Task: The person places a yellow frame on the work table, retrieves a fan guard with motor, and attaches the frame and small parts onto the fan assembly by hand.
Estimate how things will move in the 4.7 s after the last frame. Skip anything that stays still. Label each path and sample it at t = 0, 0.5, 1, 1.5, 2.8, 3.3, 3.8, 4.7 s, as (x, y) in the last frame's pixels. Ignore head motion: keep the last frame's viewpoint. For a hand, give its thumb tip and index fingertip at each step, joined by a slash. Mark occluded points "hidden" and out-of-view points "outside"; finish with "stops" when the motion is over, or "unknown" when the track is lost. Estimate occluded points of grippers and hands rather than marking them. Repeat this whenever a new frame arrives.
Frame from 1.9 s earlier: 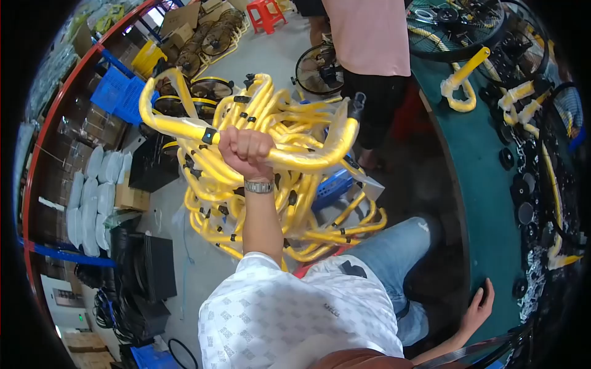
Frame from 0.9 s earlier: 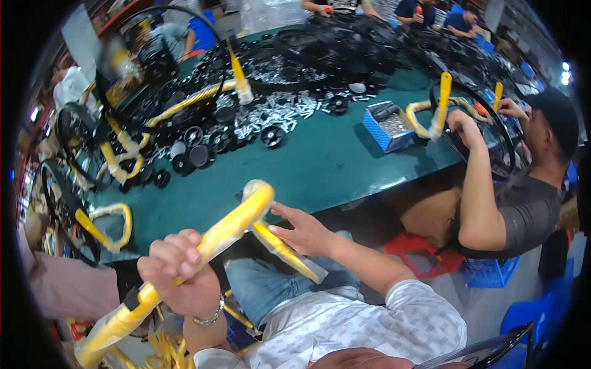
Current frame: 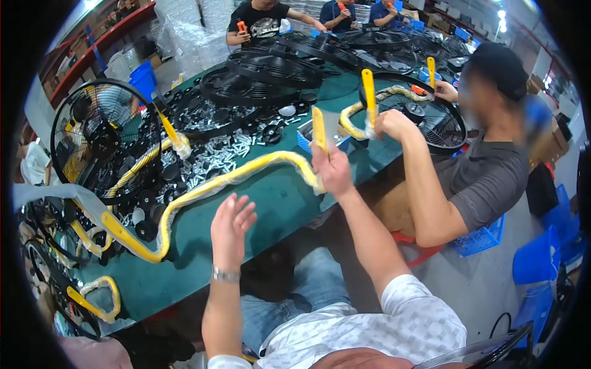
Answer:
yellow tubular fan stand frame: (226, 179) (215, 179) (218, 180) (213, 184) (203, 202) (200, 207) (199, 208) (195, 204)
black fan guard with motor: hidden hidden hidden hidden (302, 45) (290, 47) (317, 47) outside
clear plastic sleeve: (65, 194) (97, 194) (82, 192) (89, 197) hidden hidden hidden hidden
left hand: (229, 201)/(237, 196) (107, 271)/(97, 265) (164, 261)/(157, 256) (115, 221)/(120, 215) (141, 282)/(140, 285) (139, 283)/(140, 288) (141, 290)/(142, 292) (140, 284)/(138, 282)
right hand: (317, 149)/(311, 144) (309, 175)/(309, 171) (296, 134)/(307, 116) (304, 135)/(305, 125) (322, 58)/(328, 44) (317, 52)/(318, 38) (308, 19)/(332, 9) outside

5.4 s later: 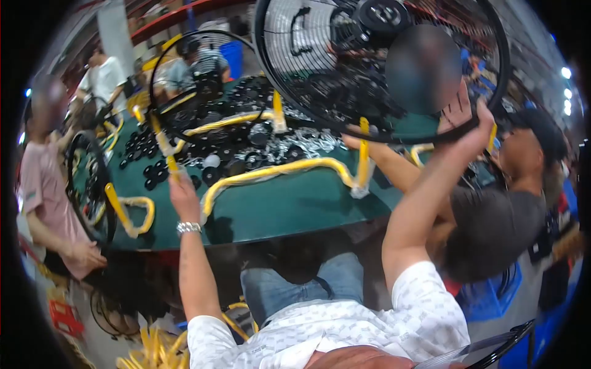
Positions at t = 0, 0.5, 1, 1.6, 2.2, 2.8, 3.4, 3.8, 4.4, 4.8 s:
black fan guard with motor: (380, 23) (342, 49) (246, 147) (262, 190) (266, 195) (258, 190) (253, 194) (256, 194) (259, 194) (259, 199)
left hand: (183, 176)/(179, 171) (218, 216)/(205, 176) (158, 234)/(149, 218) (132, 133)/(143, 128) (172, 212)/(175, 207) (185, 205)/(187, 200) (183, 210)/(183, 204) (185, 205)/(188, 200) (184, 207)/(185, 201) (183, 207)/(182, 203)
right hand: (482, 103)/(471, 89) (449, 168)/(450, 128) (433, 172)/(392, 128) (344, 238)/(320, 224) (330, 237)/(317, 227) (327, 245)/(322, 243) (333, 149)/(327, 145) (330, 152)/(331, 150) (340, 128)/(335, 131) (309, 124)/(310, 131)

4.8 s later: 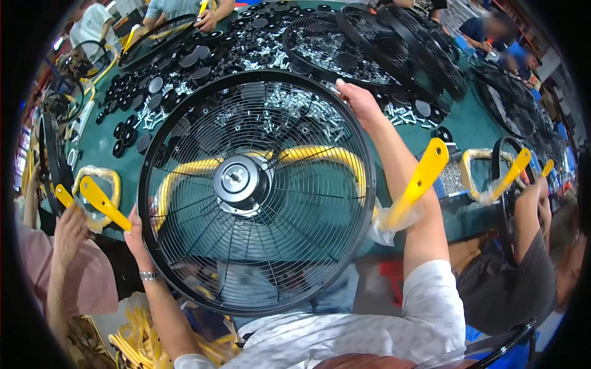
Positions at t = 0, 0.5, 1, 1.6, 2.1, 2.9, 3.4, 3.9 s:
black fan guard with motor: (246, 185) (246, 192) (248, 188) (243, 184) (238, 177) (236, 174) (237, 175) (240, 172)
small black spacer: hidden hidden (319, 72) (305, 185) stops
right hand: (337, 82)/(336, 93) (299, 80)/(301, 77) (317, 73)/(318, 61) (378, 85)/(385, 86) (377, 105)/(397, 98) (386, 109)/(401, 97) (367, 104)/(383, 84) (439, 92)/(447, 82)

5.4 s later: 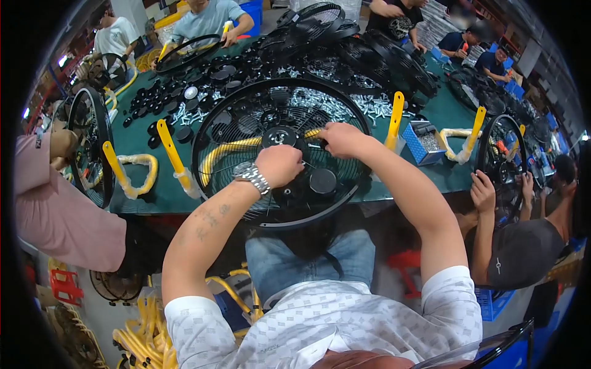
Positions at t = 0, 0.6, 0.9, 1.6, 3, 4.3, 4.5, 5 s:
silver bolt: (302, 163) (260, 130) (239, 132) (209, 132) hidden hidden hidden hidden
small black spacer: (324, 143) (264, 133) (241, 135) (191, 138) hidden (187, 145) (188, 145) hidden
left hand: (301, 167)/(294, 164) (251, 128)/(262, 129) (231, 132)/(241, 131) (181, 140)/(186, 136) (181, 149)/(185, 150) (177, 144)/(182, 149) (183, 145)/(188, 146) (182, 142)/(185, 150)
right hand: (331, 147)/(325, 140) (261, 142)/(253, 123) (239, 138)/(230, 124) (207, 133)/(204, 130) (194, 147)/(193, 135) stops

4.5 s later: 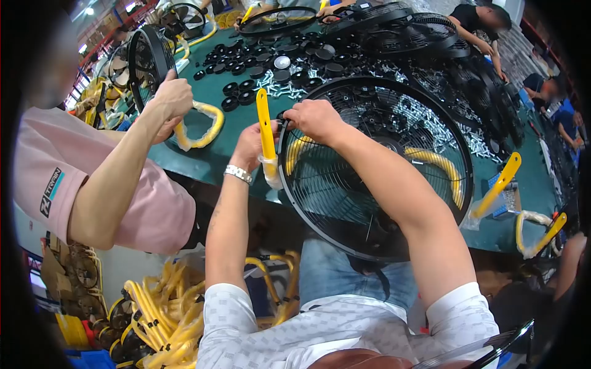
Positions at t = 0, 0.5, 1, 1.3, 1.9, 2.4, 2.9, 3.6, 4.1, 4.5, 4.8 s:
black fan guard with motor: (374, 163) (374, 163) (383, 164) (383, 164) (383, 164) (383, 164) (383, 164) (383, 164) (387, 158) (387, 159) (393, 165)
silver bolt: hidden hidden hidden hidden hidden (462, 146) (470, 150) (470, 174) hidden hidden hidden
small black spacer: hidden hidden hidden hidden hidden hidden (473, 159) (507, 186) (477, 184) stops
left hand: (275, 123)/(280, 125) (276, 120)/(278, 130) (204, 129)/(212, 121) (378, 182)/(381, 163) (407, 140)/(400, 130) (463, 140)/(458, 144) (473, 145)/(470, 153) (466, 173)/(463, 172) (471, 180)/(468, 178) (469, 180)/(473, 168) (469, 181)/(481, 174)
right hand: (292, 125)/(293, 120) (292, 127)/(291, 118) (425, 124)/(427, 118) (428, 177)/(424, 164) (436, 172)/(429, 164) (468, 152)/(468, 140) (465, 166)/(475, 140) (512, 187)/(509, 178) (478, 186)/(472, 177) (480, 187)/(476, 183) (482, 188)/(481, 181)

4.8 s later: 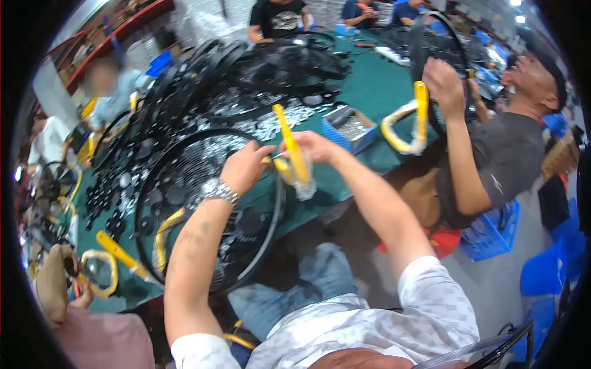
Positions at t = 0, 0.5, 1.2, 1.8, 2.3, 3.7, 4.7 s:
right hand: (285, 158)/(282, 153) (286, 159)/(285, 155) (295, 152)/(285, 148) (287, 150)/(283, 146) (282, 156)/(278, 152) (298, 144)/(293, 140) (277, 158)/(276, 155)

